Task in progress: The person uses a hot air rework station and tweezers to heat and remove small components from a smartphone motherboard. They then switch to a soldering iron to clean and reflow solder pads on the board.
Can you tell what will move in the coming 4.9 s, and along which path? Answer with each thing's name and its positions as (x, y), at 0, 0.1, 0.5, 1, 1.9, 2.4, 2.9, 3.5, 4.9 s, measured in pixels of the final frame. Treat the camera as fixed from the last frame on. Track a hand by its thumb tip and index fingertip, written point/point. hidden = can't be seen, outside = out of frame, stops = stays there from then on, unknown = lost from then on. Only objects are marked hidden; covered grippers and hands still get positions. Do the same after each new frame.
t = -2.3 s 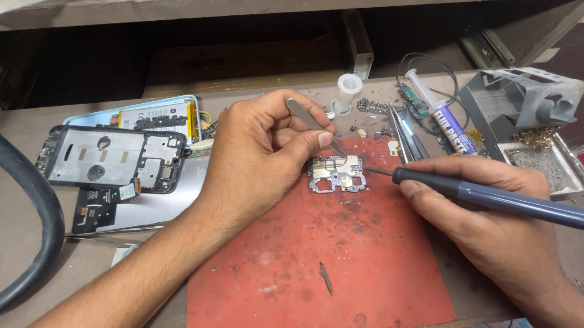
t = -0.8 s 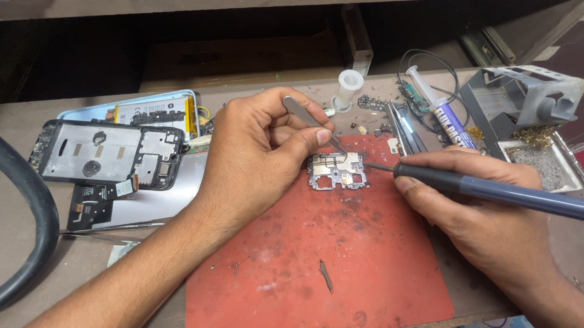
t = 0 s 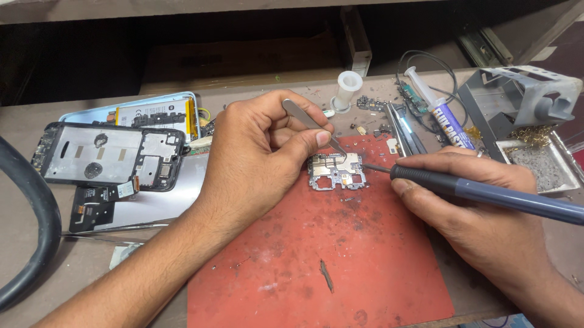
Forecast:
blue-handled soldering iron: (463, 188) (463, 186) (462, 187) (484, 186) (465, 193) (466, 189) (469, 183) (466, 181) (466, 180)
right hand: (401, 185)/(400, 168) (401, 185)/(400, 167) (401, 184)/(400, 166) (413, 178)/(411, 157) (402, 185)/(402, 164) (404, 184)/(402, 164) (405, 181)/(403, 163) (405, 178)/(402, 155) (406, 181)/(404, 163)

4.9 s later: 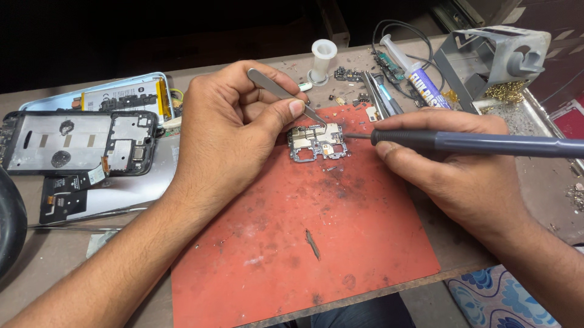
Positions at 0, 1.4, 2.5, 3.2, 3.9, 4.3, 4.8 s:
right hand: (386, 148)/(384, 130) (392, 148)/(389, 133) stops

